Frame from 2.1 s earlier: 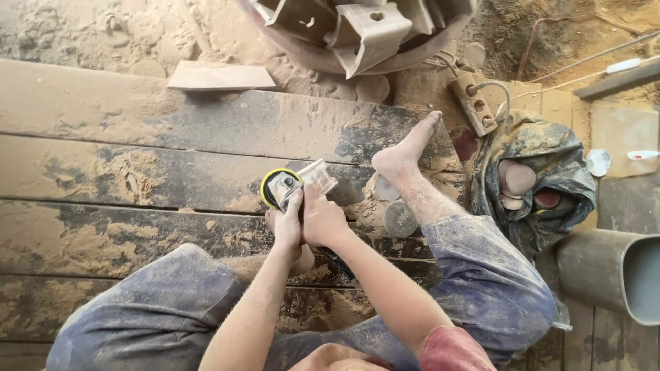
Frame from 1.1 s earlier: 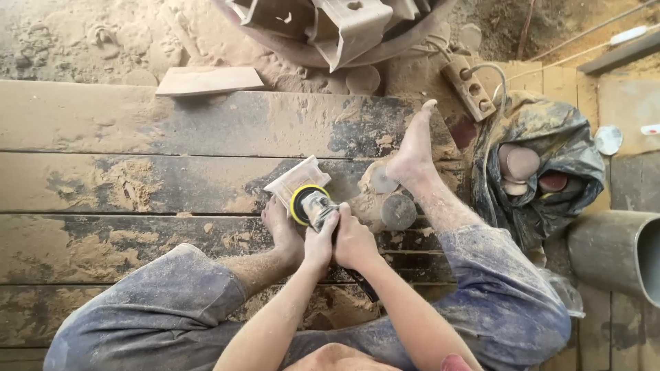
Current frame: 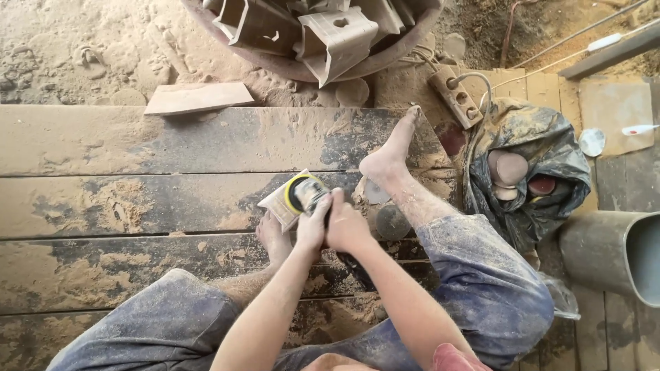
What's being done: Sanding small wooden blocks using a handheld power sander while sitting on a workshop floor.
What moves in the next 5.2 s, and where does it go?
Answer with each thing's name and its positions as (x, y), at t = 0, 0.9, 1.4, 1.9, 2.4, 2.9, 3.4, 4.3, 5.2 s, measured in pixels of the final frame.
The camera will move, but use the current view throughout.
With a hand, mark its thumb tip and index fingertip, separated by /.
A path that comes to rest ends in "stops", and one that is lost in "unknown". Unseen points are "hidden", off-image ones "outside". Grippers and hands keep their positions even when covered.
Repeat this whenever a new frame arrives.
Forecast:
power sander with yellow disc: (317, 201) (365, 198) (355, 209) (276, 205) (298, 198) (302, 192) (289, 195) (308, 201) (317, 188)
small carved wooden block: (280, 202) (302, 190) (289, 195) (262, 204) stops
left hand: (343, 191)/(331, 203) (299, 214)/(294, 179) (286, 203)/(279, 181) (283, 203)/(283, 206) (316, 194)/(313, 197) (322, 190)/(319, 191) (319, 190)/(319, 190) (328, 199)/(323, 203) (333, 188)/(330, 187)
right hand: (332, 223)/(334, 194) (371, 191)/(389, 176) (341, 232)/(372, 203) (278, 225)/(295, 197) (309, 211)/(315, 193) (314, 208)/(321, 186) (301, 204)/(306, 191) (320, 217)/(327, 193) (329, 204)/(335, 183)

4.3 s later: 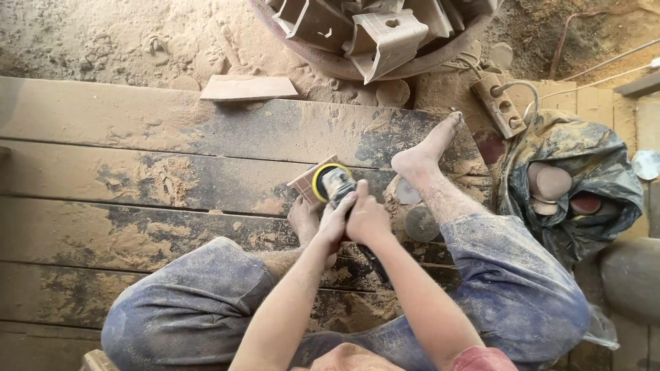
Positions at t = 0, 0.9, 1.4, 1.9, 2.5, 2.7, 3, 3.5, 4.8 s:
power sander with yellow disc: (342, 192) (352, 180) (348, 171) (356, 181) (391, 190) (399, 201) (394, 200) (345, 200) (396, 202)
small carved wooden block: (309, 183) (309, 183) (309, 183) (309, 183) (327, 180) (330, 187) (331, 182) (313, 185) (335, 192)
left hand: (363, 191)/(356, 196) (369, 180)/(364, 181) (366, 167)/(362, 168) (371, 184)/(367, 183) (340, 205)/(326, 179) (320, 199)/(324, 166) (319, 204)/(324, 169) (363, 197)/(353, 205) (320, 204)/(315, 179)
right hand: (353, 208)/(361, 186) (363, 197)/(370, 178) (358, 187)/(363, 168) (364, 200)/(371, 181) (382, 211)/(408, 186) (385, 222)/(416, 200) (380, 221)/(410, 199) (352, 226)/(367, 196) (382, 223)/(414, 199)

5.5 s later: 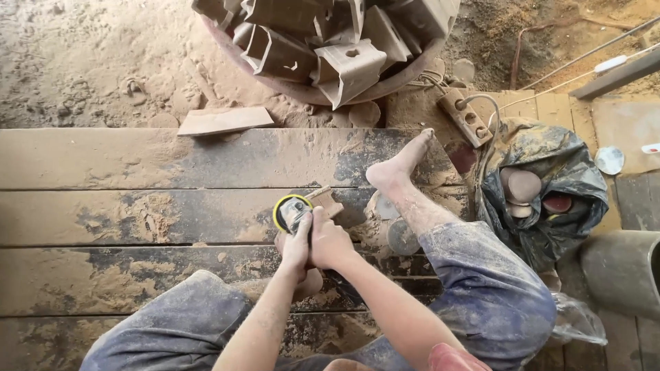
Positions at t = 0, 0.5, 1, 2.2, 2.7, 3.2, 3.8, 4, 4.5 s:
power sander with yellow disc: (299, 221) (306, 222) (303, 219) (333, 195) (331, 199) (341, 201) (329, 207) (332, 214) (341, 216)
left hand: (324, 206)/(313, 221) (329, 211)/(324, 225) (330, 217)/(310, 220) (355, 186)/(346, 196) (350, 192)/(342, 200) (362, 196)/(353, 207) (344, 203)/(334, 214) (348, 213)/(342, 221) (355, 219)/(348, 217)
right hand: (310, 238)/(317, 214) (321, 240)/(328, 219) (320, 235)/(324, 212) (343, 211)/(348, 192) (341, 214)/(345, 197) (350, 224)/(356, 201) (344, 231)/(348, 205) (346, 240)/(350, 212) (351, 233)/(357, 216)

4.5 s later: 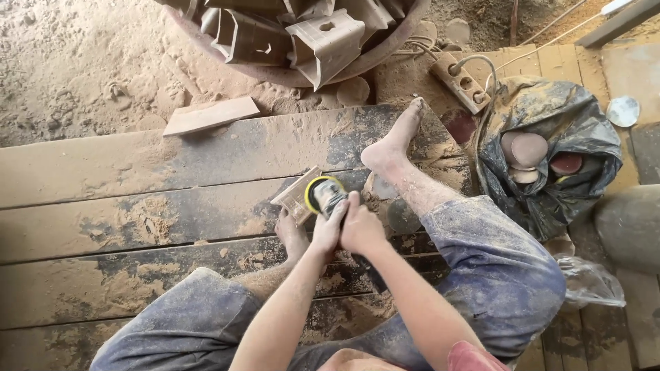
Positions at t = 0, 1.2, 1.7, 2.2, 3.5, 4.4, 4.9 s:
power sander with yellow disc: (334, 203) (309, 212) (308, 204) (317, 195) (286, 198) (326, 219) (393, 205)
small carved wooden block: (296, 196) (296, 196) (296, 196) (296, 196) (296, 196) (296, 196) (328, 190)
left hand: (349, 204)/(343, 203) (328, 207)/(324, 210) (327, 204)/(313, 206) (338, 195)/(337, 195) (329, 176)/(325, 189) (341, 213)/(333, 214) (318, 215)/(310, 175)
right hand: (345, 220)/(351, 201) (328, 232)/(331, 203) (329, 226)/(330, 196) (333, 214)/(338, 189) (304, 207)/(306, 195) (346, 242)/(345, 211) (376, 227)/(407, 203)

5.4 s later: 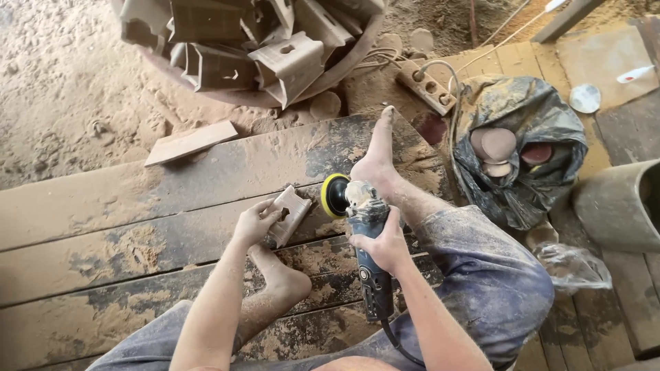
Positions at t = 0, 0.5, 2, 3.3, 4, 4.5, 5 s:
power sander with yellow disc: (367, 216) (374, 222) (325, 242) (286, 273) (290, 284) (293, 304) (298, 311)
small carved wooden block: (288, 214) (278, 221) (252, 296) (207, 311) (220, 296) (230, 295) (255, 284)
left hand: (285, 214)/(276, 203) (270, 224)/(267, 230) (256, 279)/(258, 272) (287, 292)/(276, 280) (289, 290)/(280, 286) (293, 291)/(285, 292) (294, 290)/(292, 297)
right hand: (348, 239)/(380, 211) (346, 245)/(378, 215) (322, 266)/(328, 232) (286, 302)/(298, 257) (287, 318)/(302, 272) (292, 339)/(303, 284) (298, 343)/(307, 290)

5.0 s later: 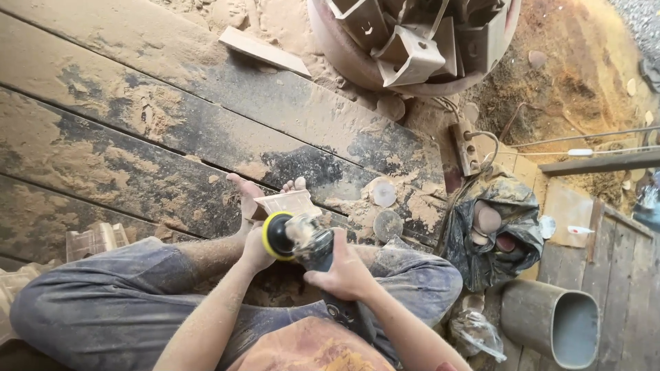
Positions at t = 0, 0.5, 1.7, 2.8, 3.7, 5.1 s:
power sander with yellow disc: (319, 248) (326, 250) (370, 231) (342, 214) (345, 169) (300, 153)
small carved wooden block: (286, 205) (288, 207) (283, 213) (280, 197) (294, 161) (306, 137)
left hand: (283, 235)/(278, 239) (290, 239)/(277, 241) (289, 234)/(268, 199) (286, 223)/(278, 193) (298, 186)/(285, 170) (321, 146)/(317, 152)
right hand: (309, 274)/(332, 237) (315, 277)/(337, 241) (353, 248)/(381, 227) (325, 234)/(355, 213) (328, 187)/(357, 167) (304, 155)/(315, 151)

